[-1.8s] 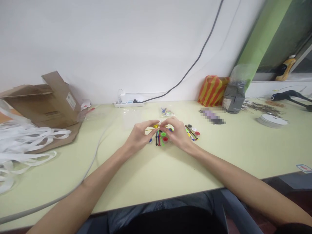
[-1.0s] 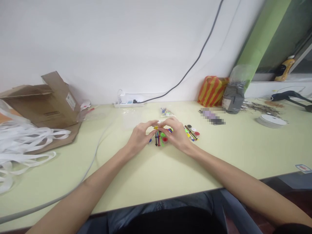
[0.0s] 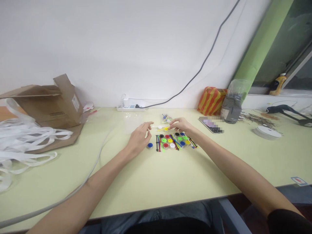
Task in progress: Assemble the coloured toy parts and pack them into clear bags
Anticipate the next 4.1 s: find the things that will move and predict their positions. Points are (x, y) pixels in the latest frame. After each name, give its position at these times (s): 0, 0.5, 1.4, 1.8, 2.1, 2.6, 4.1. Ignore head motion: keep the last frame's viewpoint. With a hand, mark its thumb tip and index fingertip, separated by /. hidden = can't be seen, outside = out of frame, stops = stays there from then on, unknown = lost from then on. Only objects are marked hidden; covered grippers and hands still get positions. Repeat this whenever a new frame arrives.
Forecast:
blue round spinner base: (150, 146) (150, 146) (149, 144) (149, 138) (149, 135) (149, 132) (157, 133)
blue plastic arrow: (158, 142) (158, 142) (158, 142) (158, 142) (159, 143) (159, 143) (158, 135)
left hand: (149, 132)/(154, 124) (149, 133)/(155, 126) (151, 145)/(149, 146) (150, 139)/(150, 138) (151, 136)/(154, 131) (151, 134)/(152, 132) (163, 136)/(163, 133)
right hand: (169, 128)/(171, 125) (168, 128)/(171, 124) (167, 130)/(165, 131) (164, 139)/(161, 144) (159, 140)/(158, 143) (159, 141)/(158, 144) (162, 129)/(163, 132)

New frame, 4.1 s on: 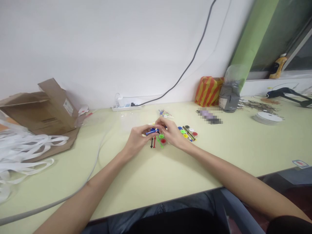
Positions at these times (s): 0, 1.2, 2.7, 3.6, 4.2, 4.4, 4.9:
blue round spinner base: (153, 130) (151, 129) (165, 123) (165, 123) (166, 123) (166, 123) hidden
blue plastic arrow: (152, 132) (148, 130) (164, 123) (164, 123) (165, 123) (165, 122) hidden
left hand: (158, 133)/(159, 129) (158, 130)/(159, 129) (144, 130)/(146, 117) (145, 131)/(150, 123) (145, 131)/(151, 131) stops
right hand: (157, 126)/(157, 129) (156, 126)/(159, 128) (166, 123)/(165, 123) (166, 122)/(166, 122) (165, 122)/(167, 123) (165, 122)/(167, 123) (158, 132)/(158, 132)

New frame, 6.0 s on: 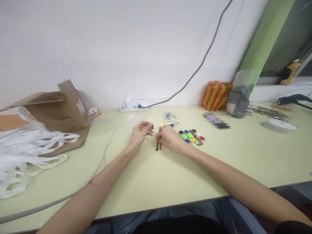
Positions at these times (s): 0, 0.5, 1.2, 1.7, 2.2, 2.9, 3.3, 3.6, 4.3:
black round spinner base: (152, 127) (153, 127) (160, 131) (161, 129) (161, 128) (159, 128) (159, 128) (162, 125) (176, 120)
black plastic arrow: (157, 144) (162, 128) (156, 132) (159, 130) (160, 130) (158, 129) (156, 129) (160, 125) (174, 119)
left hand: (154, 124)/(151, 126) (154, 125)/(156, 123) (162, 132)/(161, 132) (159, 124)/(164, 128) (164, 132)/(163, 128) (160, 132)/(161, 128) (161, 132)/(160, 122) (159, 131)/(157, 115) (152, 132)/(156, 118)
right hand: (158, 140)/(157, 142) (163, 127)/(163, 130) (158, 129)/(162, 132) (162, 128)/(165, 132) (163, 128)/(164, 131) (163, 129)/(163, 131) (161, 130)/(160, 131) (165, 124)/(163, 125) (177, 118)/(176, 119)

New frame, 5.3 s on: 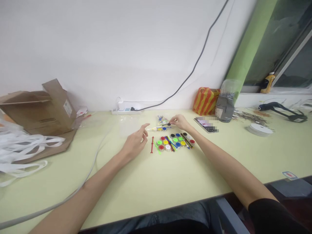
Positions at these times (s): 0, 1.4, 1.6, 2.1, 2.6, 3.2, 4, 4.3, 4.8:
green round spinner base: (159, 142) (159, 142) (159, 142) (159, 142) (159, 142) (156, 141) (149, 135) stops
left hand: (145, 137)/(150, 125) (145, 138)/(152, 128) (145, 138)/(152, 128) (146, 138)/(152, 128) (146, 138)/(153, 132) (151, 137)/(155, 132) (149, 137)/(153, 131) (147, 137)/(152, 132) (148, 136)/(150, 132)
right hand: (171, 123)/(169, 124) (172, 125)/(170, 125) (171, 125)/(169, 126) (170, 126)/(168, 127) (159, 138)/(159, 138) (157, 137)/(156, 139) (158, 145)/(160, 149) (156, 145)/(156, 148) (155, 141)/(156, 145)

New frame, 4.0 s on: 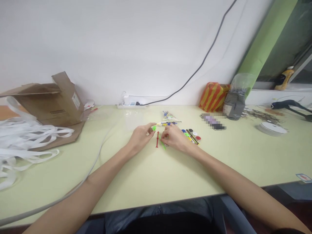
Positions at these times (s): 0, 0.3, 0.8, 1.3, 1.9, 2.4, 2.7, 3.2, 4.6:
green plastic arrow: (163, 144) (162, 145) (161, 141) (161, 126) (158, 126) (156, 125) (156, 125) (156, 127) (158, 128)
left hand: (155, 132)/(158, 126) (153, 131)/(157, 127) (153, 130)/(156, 126) (155, 131)/(156, 128) (162, 133)/(161, 131) (162, 134)/(160, 131) (162, 133)/(159, 129) (162, 133)/(159, 128) (159, 131)/(163, 127)
right hand: (163, 139)/(165, 144) (161, 140)/(161, 143) (160, 136)/(161, 139) (166, 130)/(164, 132) (159, 128)/(161, 127) (160, 127)/(159, 127) (160, 127)/(160, 128) (160, 129)/(160, 128) (164, 127)/(161, 125)

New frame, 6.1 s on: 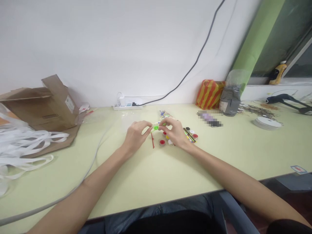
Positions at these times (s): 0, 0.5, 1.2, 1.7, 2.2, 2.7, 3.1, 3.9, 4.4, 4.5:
green round spinner base: (156, 128) (154, 125) (146, 129) (146, 130) (147, 130) (147, 130) (148, 129) (151, 127) hidden hidden
green plastic arrow: (155, 127) (154, 124) (146, 128) (146, 129) (147, 129) (147, 129) (148, 128) (151, 125) hidden hidden
red round spinner base: (162, 142) (162, 142) (162, 142) (162, 142) (162, 142) (162, 142) (162, 142) (162, 142) (156, 130) (153, 128)
left hand: (153, 128)/(153, 127) (149, 126)/(149, 129) (142, 128)/(144, 128) (143, 131)/(142, 133) (140, 134)/(137, 136) (142, 135)/(139, 138) (143, 133)/(140, 136) (144, 128)/(143, 129) (158, 135)/(158, 131) (155, 131)/(154, 129)
right hand: (160, 126)/(160, 128) (165, 119)/(166, 118) (169, 120)/(167, 119) (168, 122)/(166, 120) (169, 121)/(166, 120) (169, 122)/(166, 120) (168, 122)/(166, 121) (161, 136)/(160, 137) (157, 129)/(157, 130) (157, 130)/(156, 128)

